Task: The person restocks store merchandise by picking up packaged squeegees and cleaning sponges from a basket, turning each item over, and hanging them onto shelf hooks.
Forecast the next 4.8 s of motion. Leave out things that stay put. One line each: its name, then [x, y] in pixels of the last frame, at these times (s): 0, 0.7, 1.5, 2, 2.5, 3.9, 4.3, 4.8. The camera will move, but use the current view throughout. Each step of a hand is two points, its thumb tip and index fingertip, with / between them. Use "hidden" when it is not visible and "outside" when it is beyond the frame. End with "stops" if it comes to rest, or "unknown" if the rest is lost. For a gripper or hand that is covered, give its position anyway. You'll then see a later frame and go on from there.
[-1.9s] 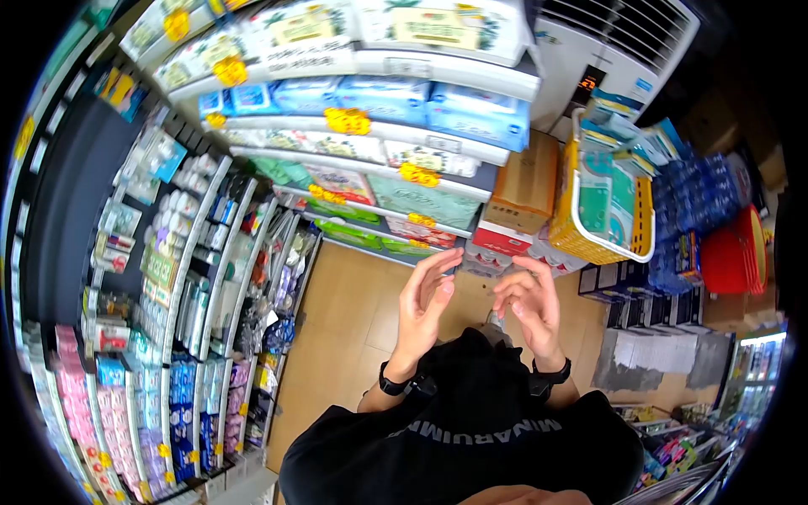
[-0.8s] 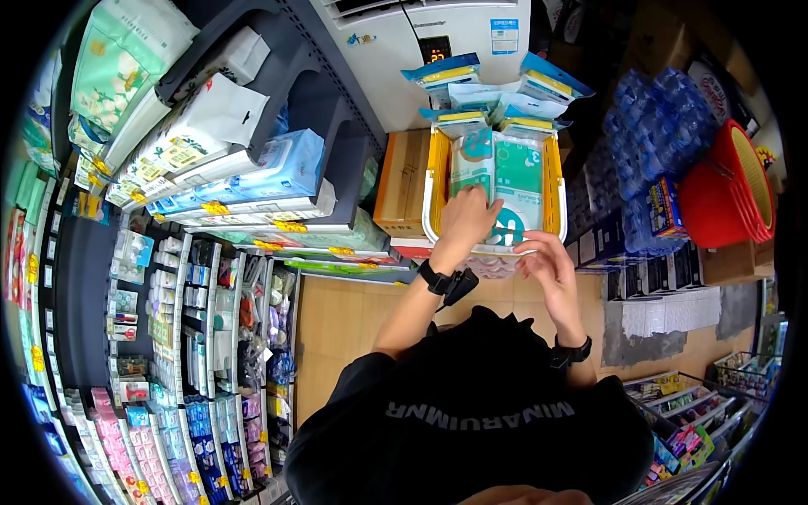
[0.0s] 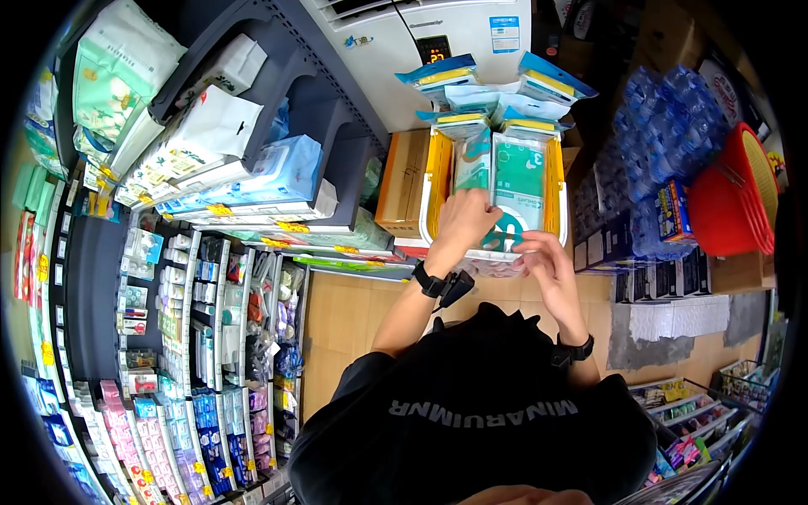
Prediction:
green and white pack of cleaning sponges: [473, 177] [510, 190] [358, 261] [235, 349] [200, 394] [185, 329] stops
left hand: [493, 212]/[483, 212] [525, 263]/[517, 255] [342, 286]/[344, 278] [262, 367]/[262, 363] [227, 405]/[228, 403] [206, 348]/[209, 341] [207, 334]/[219, 326] [213, 331]/[218, 334]
right hand: [528, 257]/[525, 237] [535, 233]/[532, 221] [427, 277]/[419, 263] [290, 331]/[283, 322] [230, 374]/[222, 362] [215, 314]/[209, 300] [220, 323]/[213, 315] [207, 314]/[203, 309]

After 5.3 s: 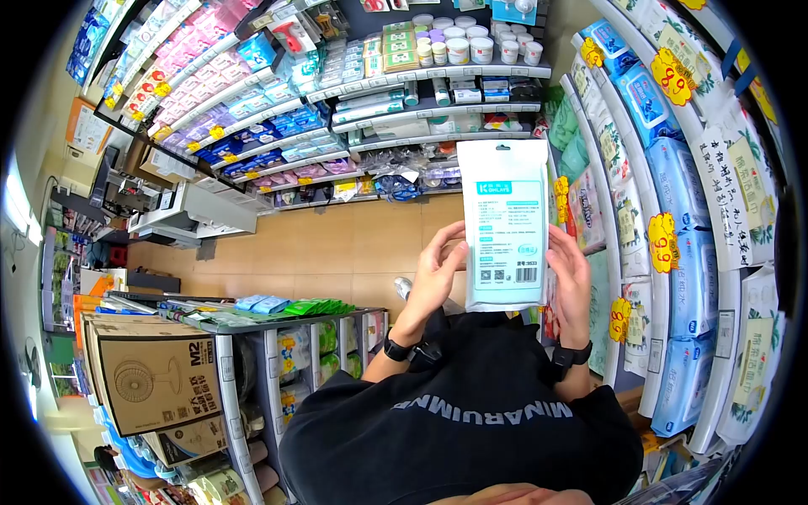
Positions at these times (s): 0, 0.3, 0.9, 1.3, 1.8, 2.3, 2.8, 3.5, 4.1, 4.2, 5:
green and white pack of cleaning sponges: [506, 226] [506, 221] [504, 221] [505, 222] [503, 224] [504, 225] [502, 233] [502, 245] [516, 236] [518, 238] [510, 195]
left hand: [468, 245]/[468, 224] [465, 239]/[469, 220] [457, 239]/[465, 218] [457, 240]/[465, 219] [453, 245]/[463, 223] [455, 244]/[464, 223] [474, 252]/[470, 231] [496, 262]/[461, 231] [483, 256]/[461, 223] [485, 257]/[468, 227] [487, 223]/[482, 204]
right hand: [549, 252]/[548, 226] [552, 253]/[559, 221] [556, 254]/[566, 219] [560, 252]/[567, 220] [558, 253]/[561, 226] [557, 255]/[561, 229] [525, 268]/[533, 246] [512, 284]/[510, 256] [548, 267]/[550, 241] [549, 268]/[552, 242] [545, 258]/[545, 233]

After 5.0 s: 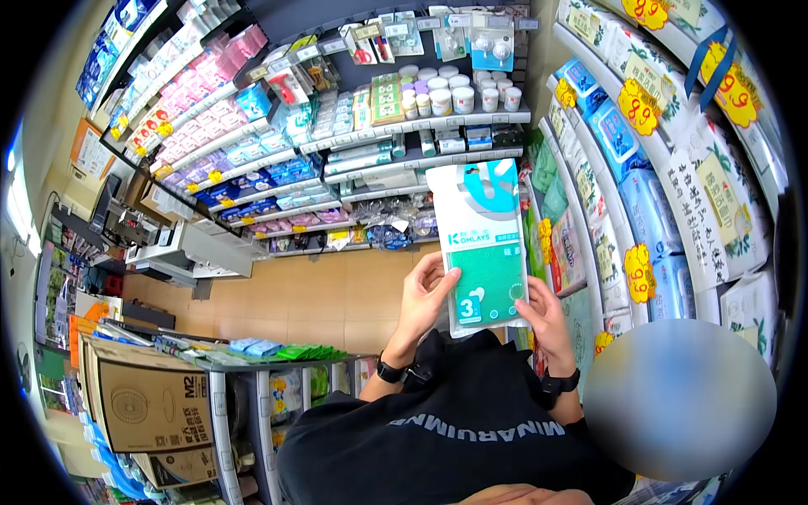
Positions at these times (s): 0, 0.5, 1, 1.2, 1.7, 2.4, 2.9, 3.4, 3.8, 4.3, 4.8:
green and white pack of cleaning sponges: [481, 245] [483, 117] outside outside outside outside outside stops
left hand: [459, 272]/[455, 254] [460, 159]/[453, 139] [458, 43]/[449, 29] [457, 12]/outside outside outside outside outside [438, 7]/outside [438, 30]/[439, 24] [447, 160]/[455, 145]
right hand: [517, 301]/[518, 277] [517, 182]/[517, 165] [502, 41]/[505, 32] [499, 11]/[505, 3] outside outside outside outside outside [490, 9]/[492, 1] [515, 161]/[514, 140]

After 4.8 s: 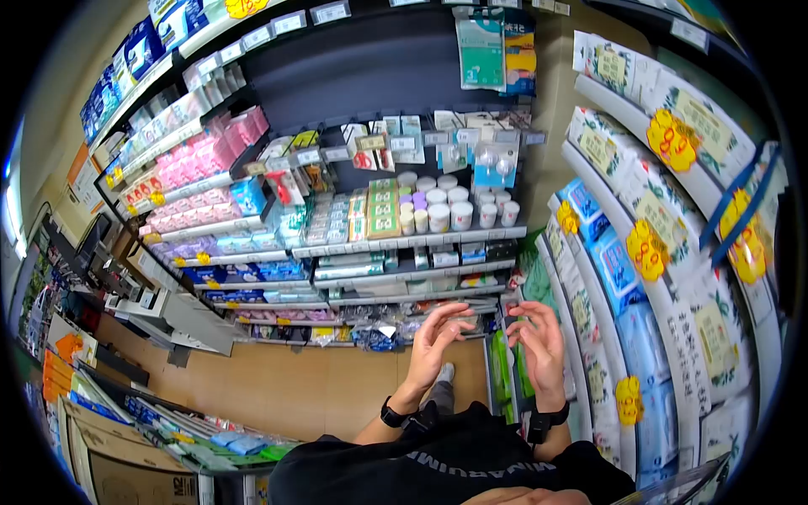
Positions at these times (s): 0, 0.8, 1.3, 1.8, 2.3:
left hand: [456, 325]/[463, 305] [401, 482]/[415, 459] outside outside unknown
right hand: [523, 328]/[524, 303] [465, 504]/[475, 476] outside outside unknown

